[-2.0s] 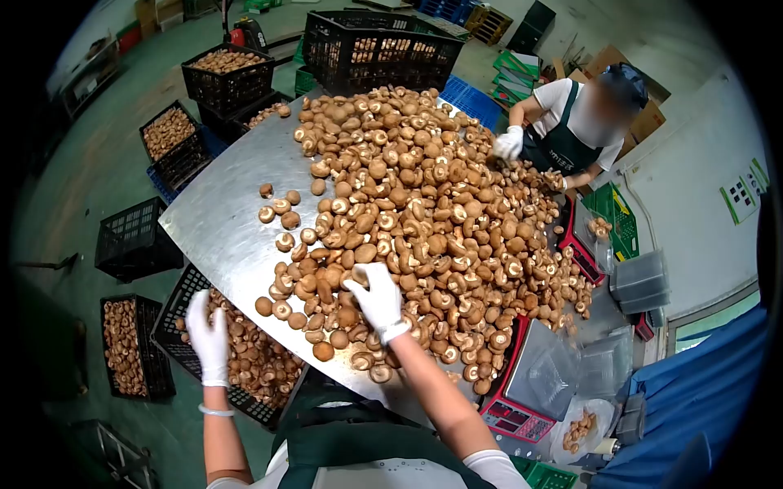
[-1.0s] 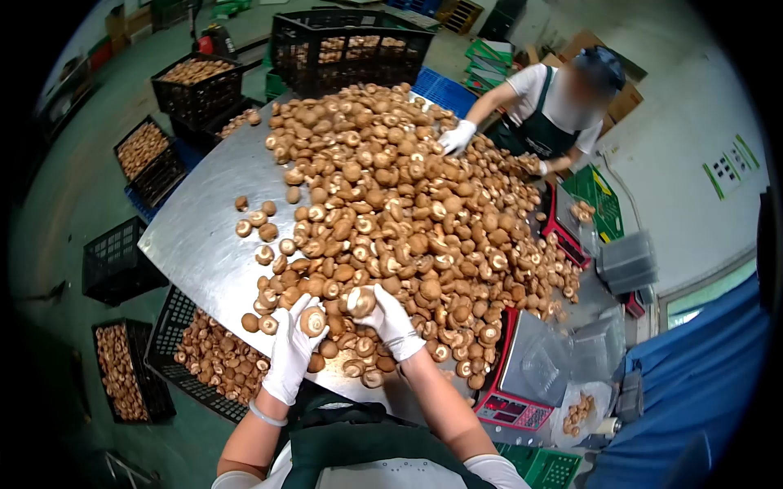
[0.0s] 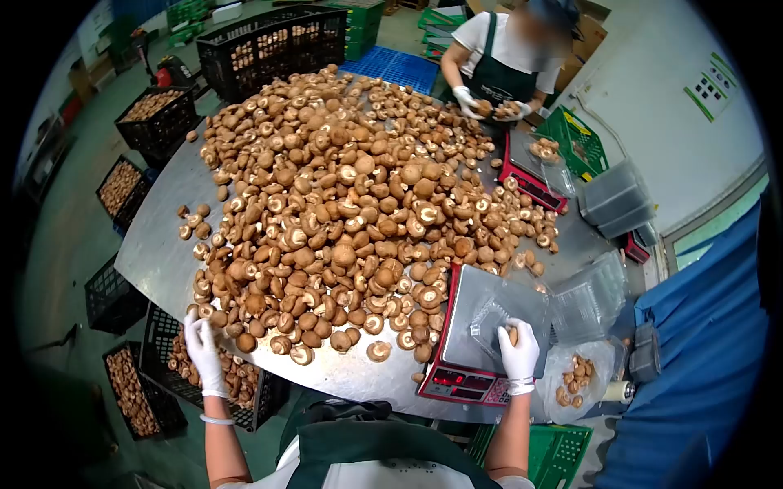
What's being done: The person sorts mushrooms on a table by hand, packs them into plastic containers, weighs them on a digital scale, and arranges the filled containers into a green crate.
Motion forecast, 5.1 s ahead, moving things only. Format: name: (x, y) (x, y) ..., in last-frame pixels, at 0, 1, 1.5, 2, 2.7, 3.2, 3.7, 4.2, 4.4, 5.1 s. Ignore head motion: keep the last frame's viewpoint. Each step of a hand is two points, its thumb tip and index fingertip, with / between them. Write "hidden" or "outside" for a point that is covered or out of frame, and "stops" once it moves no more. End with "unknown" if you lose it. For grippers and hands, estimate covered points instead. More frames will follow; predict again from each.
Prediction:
brown mushroom with pale stem: (513, 335) (475, 323) stops
round brown mushroom with white rim: (301, 353) (259, 332) (240, 335) (245, 346) (494, 312) (512, 349) stops
brown shiitake mushroom: hidden hidden (277, 318) (255, 340) (375, 348) (497, 341) stops
left hand: (209, 326)/(208, 320) (245, 305)/(258, 297) (225, 294)/(251, 291) (232, 309)/(252, 309) (233, 294)/(218, 274) (169, 318)/(154, 302) (191, 298)/(182, 283) (202, 303)/(193, 284) (213, 318)/(203, 295) (240, 367)/(237, 338)
right hand: (498, 330)/(509, 320) (284, 248)/(294, 228) (296, 263)/(302, 243) (230, 302)/(231, 282) (475, 304)/(488, 299) (361, 284)/(370, 266) (225, 270)/(224, 253) (219, 267)/(220, 255) (251, 311)/(248, 288) (311, 374)/(325, 373)

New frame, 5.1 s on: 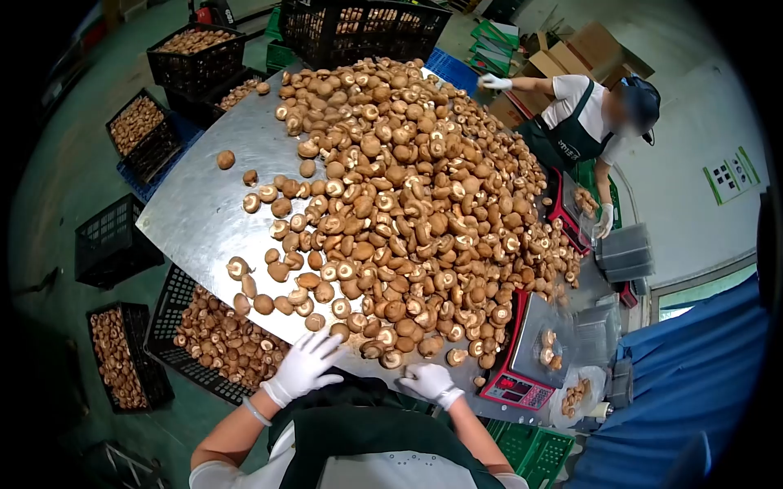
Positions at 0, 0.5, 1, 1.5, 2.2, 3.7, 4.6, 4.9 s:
handful of brown mushrooms: hidden hidden hidden (414, 335) (446, 354) (391, 350) (535, 330) (552, 341)
left hand: (336, 375)/(339, 344) (298, 349)/(304, 334) (253, 348)/(246, 328) (360, 361)/(368, 336) (314, 346)/(321, 327) (350, 339)/(361, 337) (283, 355)/(282, 331) (299, 324)/(297, 303)
right hand: (399, 377)/(410, 376) (394, 348)/(394, 339) (399, 338)/(404, 318) (410, 347)/(419, 327) (456, 347)/(443, 330) (380, 367)/(394, 325) (549, 321)/(542, 310) (555, 340)/(563, 332)

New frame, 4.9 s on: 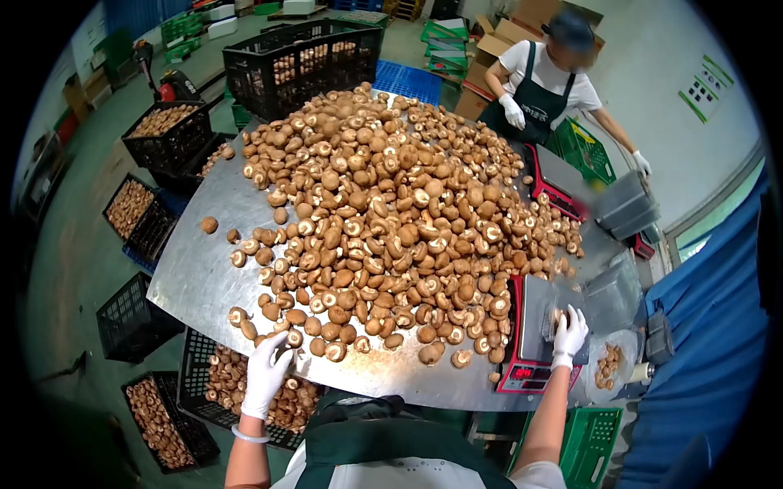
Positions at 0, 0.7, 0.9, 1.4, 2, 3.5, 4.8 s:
left hand: (290, 355)/(285, 336) (359, 324)/(354, 297) (358, 322)/(352, 295) (357, 321)/(354, 295) (357, 320)/(354, 296) (350, 318)/(353, 295) (338, 353)/(326, 327)
right hand: (562, 317)/(569, 306) (369, 317)/(372, 289) (373, 321)/(375, 295) (370, 323)/(373, 295) (370, 324)/(373, 296) (370, 337)/(374, 313) (341, 357)/(331, 329)

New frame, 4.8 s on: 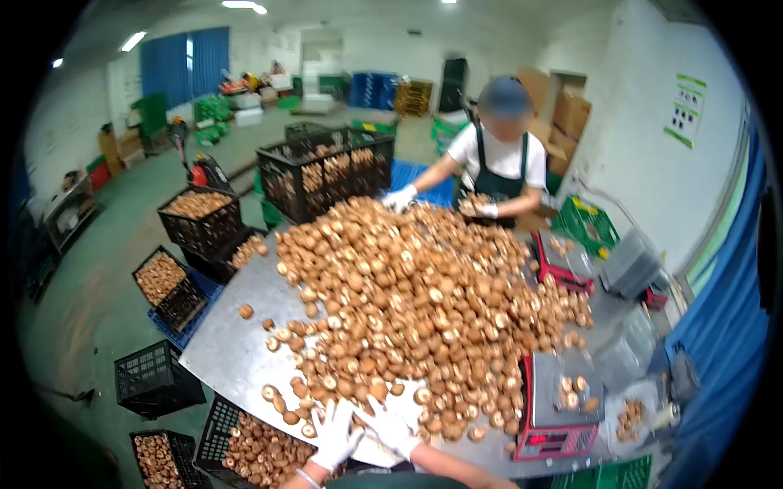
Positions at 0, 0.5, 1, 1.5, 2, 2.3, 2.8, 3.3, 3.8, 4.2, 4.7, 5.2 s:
left hand: (362, 428)/(352, 405) (346, 416)/(343, 396) (346, 416)/(343, 397) (345, 418)/(339, 397) (345, 418)/(340, 399) (344, 419)/(340, 400) (349, 416)/(344, 398) (349, 415)/(344, 397) (346, 422)/(343, 402) (371, 429)/(374, 417) (362, 410)/(373, 402) (345, 408)/(356, 407)
right hand: (364, 433)/(356, 408) (437, 378)/(449, 355) (429, 403)/(442, 382) (432, 401)/(443, 383) (432, 400)/(442, 384) (433, 400)/(444, 383) (431, 399)/(443, 384) (429, 398)/(440, 381) (405, 403)/(409, 387) (422, 393)/(428, 379) (413, 344)/(428, 319) (406, 419)/(405, 407)

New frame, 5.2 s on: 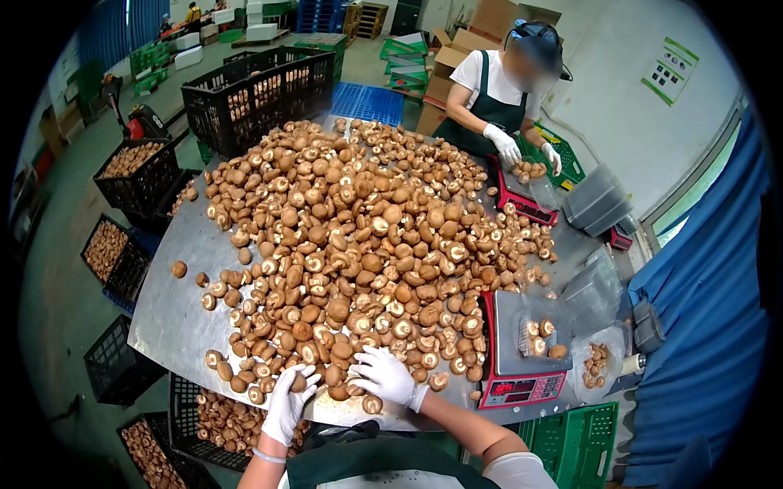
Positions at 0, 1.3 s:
small bunch of brown mushrooms: (297, 383) (314, 381)
right hand: (358, 377)/(355, 362) (330, 375)/(327, 352)

